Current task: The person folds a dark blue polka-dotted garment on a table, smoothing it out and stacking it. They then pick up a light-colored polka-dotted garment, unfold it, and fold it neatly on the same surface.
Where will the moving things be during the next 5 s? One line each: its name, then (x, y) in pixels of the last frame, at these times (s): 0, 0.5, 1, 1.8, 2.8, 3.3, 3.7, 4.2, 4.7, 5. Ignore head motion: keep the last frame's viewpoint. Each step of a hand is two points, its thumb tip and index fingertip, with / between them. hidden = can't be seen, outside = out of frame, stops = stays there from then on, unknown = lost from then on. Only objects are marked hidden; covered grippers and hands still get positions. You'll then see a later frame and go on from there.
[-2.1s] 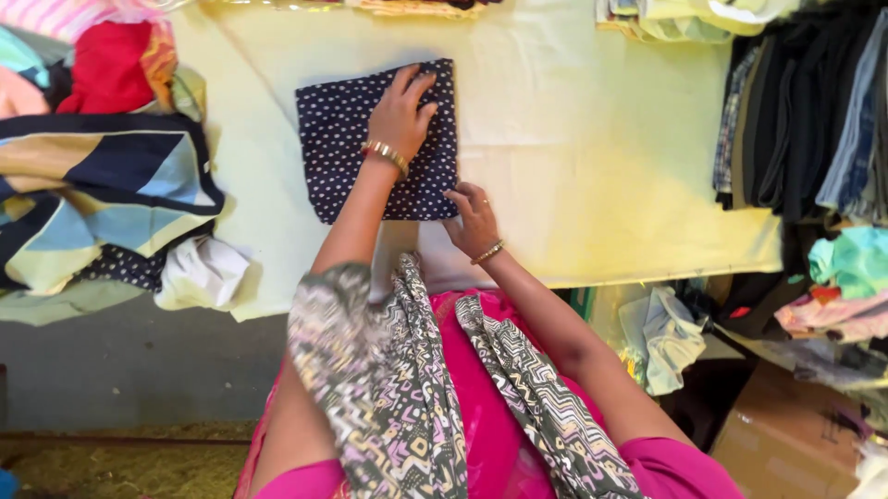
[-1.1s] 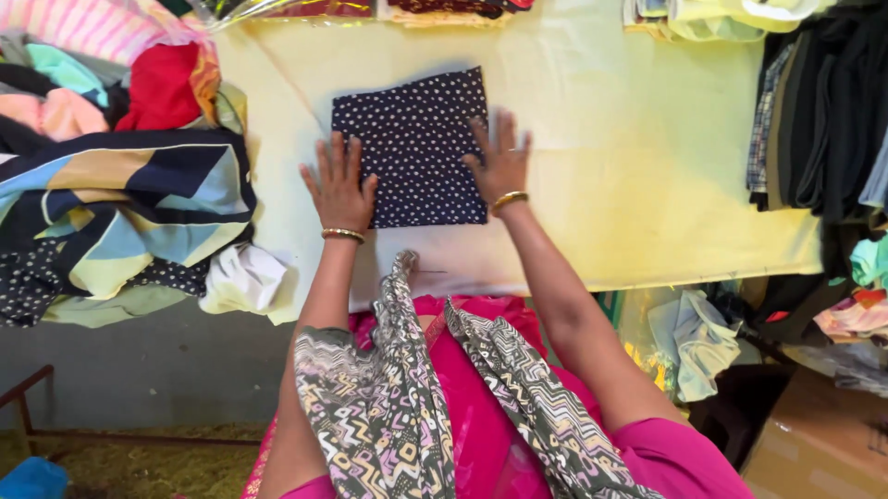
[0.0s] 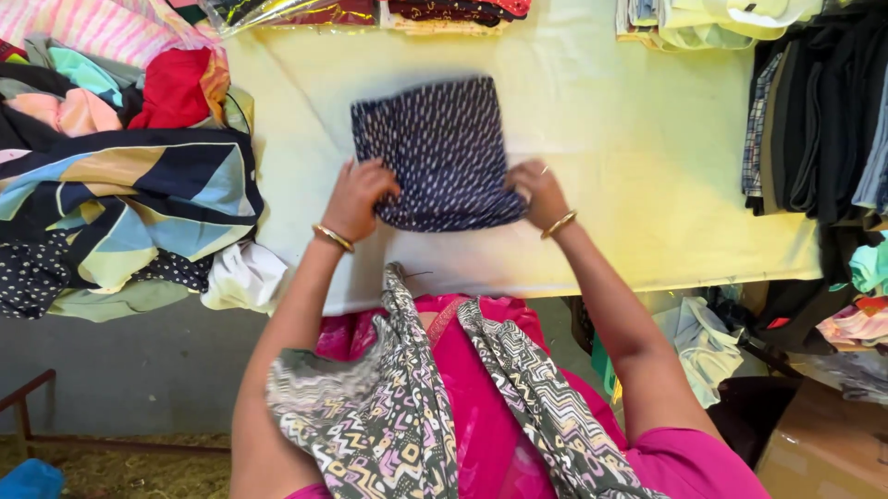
folded navy polka-dot garment: (433, 155) (427, 156) (423, 162) (460, 36) outside outside stops
navy, blue and tan color-block garment: (136, 201) (136, 201) (136, 201) (136, 201) (136, 201) (136, 201) (136, 201) (109, 258) (259, 161) (519, 212)
left hand: (372, 200)/(392, 194) (427, 158)/(430, 128) (384, 182)/(344, 153) (378, 58)/outside outside outside (368, 96)/(346, 47) (169, 253)/(141, 253) (326, 188)/(306, 183) (515, 240)/(507, 199)
right hand: (512, 188)/(509, 187) (431, 176)/(427, 141) (478, 174)/(498, 136) (542, 94)/(560, 4) outside outside (532, 109)/(556, 70) (523, 162)/(540, 126) (511, 194)/(521, 165) (519, 182)/(505, 171)

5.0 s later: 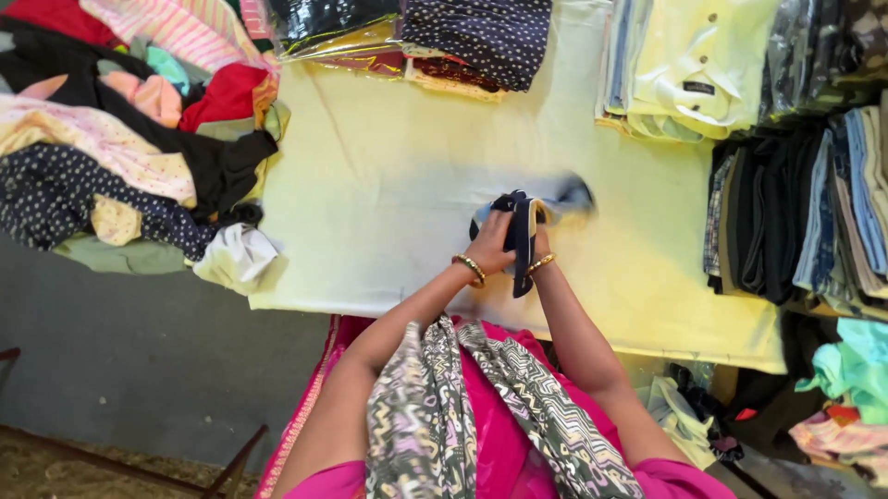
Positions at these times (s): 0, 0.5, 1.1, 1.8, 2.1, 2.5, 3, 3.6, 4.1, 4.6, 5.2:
navy, blue and tan color-block garment: (524, 222) (390, 191) (221, 176) stops
light pink polka-dot pants: (97, 146) (97, 146) (43, 144) (244, 59) (507, 131) (489, 139) (443, 157) (399, 157) (497, 147) (446, 144) (449, 148)
left hand: (517, 252)/(515, 214) (323, 229)/(287, 190) (75, 148)/(48, 133) (355, 149)/(354, 111) (424, 236)/(429, 213) (450, 202)/(454, 185) (404, 158)/(411, 161) (384, 176)/(404, 119) (457, 137)/(487, 72) (270, 73)/(293, 58) (307, 113)/(295, 78)
right hand: (525, 208)/(514, 200) (365, 219)/(364, 214) (428, 214)/(430, 192) (475, 190)/(482, 170) (601, 204)/(593, 201) (561, 143)/(584, 136) (448, 236)/(461, 193) (436, 203)/(447, 166) (588, 134)/(622, 111) (588, 197)/(600, 193) (620, 201)/(618, 192)

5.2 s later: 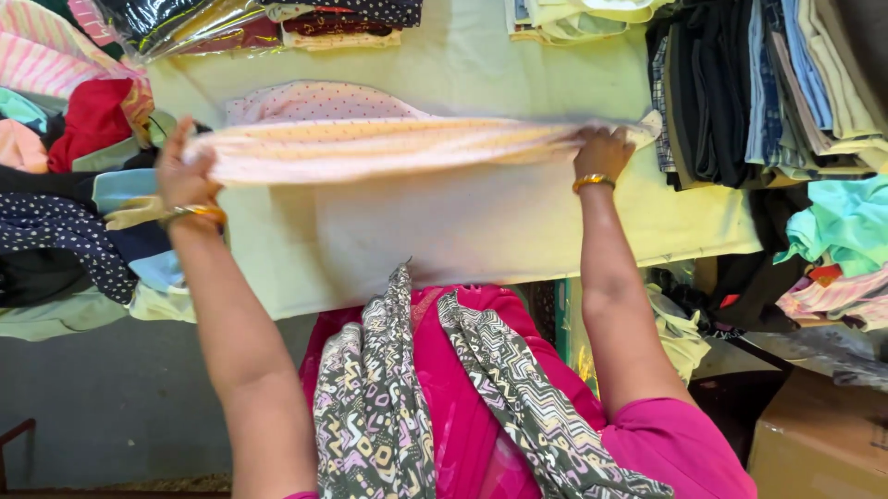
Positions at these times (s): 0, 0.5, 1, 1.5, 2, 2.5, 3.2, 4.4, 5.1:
light pink polka-dot pants: (388, 141) (398, 163) (380, 156) (409, 198) (416, 195) (415, 177) (343, 122) (392, 75) (375, 98)
left hand: (219, 154)/(190, 119) (199, 225)/(183, 199) (161, 187)/(139, 162) (196, 245)/(189, 220) (257, 160)/(257, 137) (195, 119)/(193, 117) (191, 215)/(155, 214) (191, 179)/(191, 193) (234, 198)/(211, 200)
right hand: (589, 144)/(584, 134) (596, 179)/(591, 172) (590, 99)/(609, 88) (617, 207)/(613, 197) (603, 119)/(596, 100) (625, 89)/(637, 81) (584, 145)/(595, 139) (664, 99)/(662, 109) (628, 47)/(663, 33)

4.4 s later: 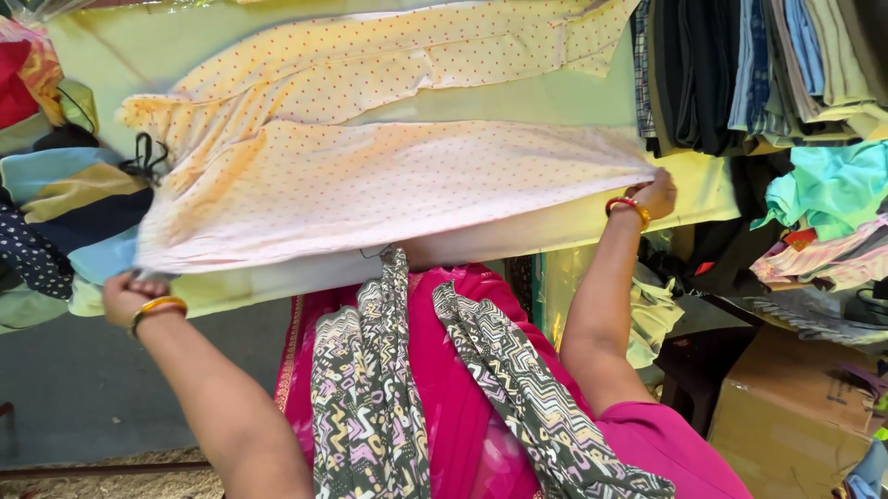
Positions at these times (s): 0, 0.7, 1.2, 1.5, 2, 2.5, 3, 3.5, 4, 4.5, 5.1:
light pink polka-dot pants: (354, 146) (336, 168) (332, 227) (301, 235) (306, 254) (342, 256) (358, 264) (360, 267) (355, 269) (352, 238) (348, 229)
left hand: (125, 266)/(126, 283) (180, 277)/(155, 276) (210, 269)/(203, 257) (218, 322)/(212, 298) (195, 323)/(189, 306) (209, 311)/(202, 293) (180, 315)/(207, 294) (208, 327)/(185, 301) (129, 357)/(108, 351) (109, 340)/(83, 335) (110, 317)/(83, 312)
right hand: (659, 166)/(656, 177) (621, 113)/(661, 102) (263, 232)/(236, 212) (153, 247)/(119, 234) (136, 270)/(102, 269) (213, 299)/(197, 305) (251, 341)/(228, 336) (245, 334)/(225, 326) (316, 259)/(310, 248) (447, 174)/(448, 153) (475, 137)/(476, 134)

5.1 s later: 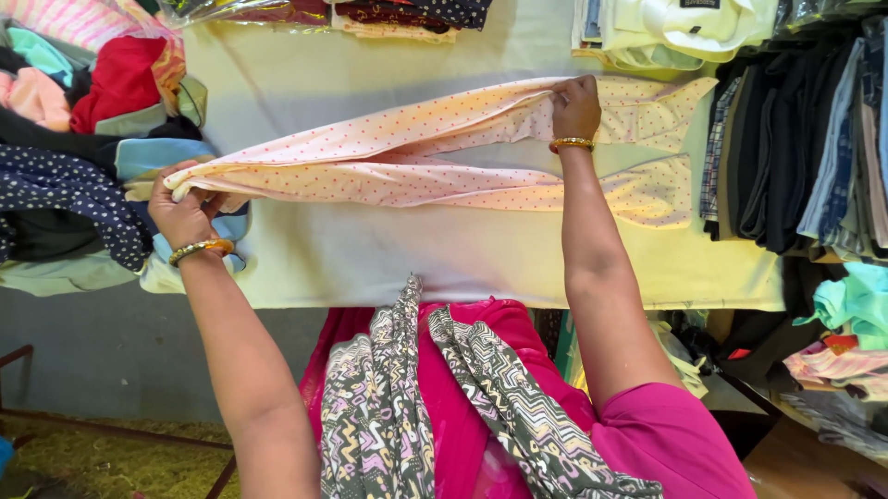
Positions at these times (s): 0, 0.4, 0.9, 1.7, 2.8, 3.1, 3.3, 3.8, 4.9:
light pink polka-dot pants: (430, 150) (432, 149) (431, 152) (426, 163) (415, 167) (416, 161) (418, 164) (415, 160) (431, 86)
left hand: (208, 179)/(190, 165) (211, 171)/(196, 157) (211, 171)/(192, 157) (203, 165)/(185, 154) (189, 167)/(175, 159) (187, 171)/(173, 158) (188, 178)/(182, 162) (192, 179)/(182, 163) (169, 77)/(146, 63)
right hand: (555, 94)/(557, 91) (532, 110)/(533, 98) (563, 96)/(564, 96) (556, 193)/(554, 188) (606, 173)/(616, 164) (610, 175)/(619, 168) (581, 200)/(578, 194) (573, 169)/(570, 163) (758, 99)/(758, 99)

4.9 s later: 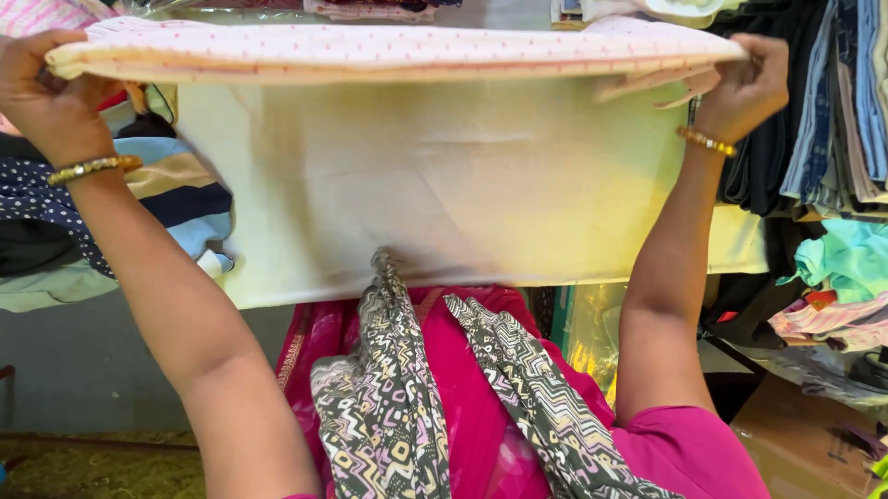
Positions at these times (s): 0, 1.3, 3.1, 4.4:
light pink polka-dot pants: (395, 53) (312, 130) (288, 120) (295, 121)
left hand: (102, 55)/(73, 41) (121, 209)/(64, 190) (523, 126)/(511, 96) (434, 172)/(432, 164)
right hand: (734, 46)/(734, 46) (549, 159)/(568, 142) (572, 120)/(571, 112) (550, 130)/(573, 119)

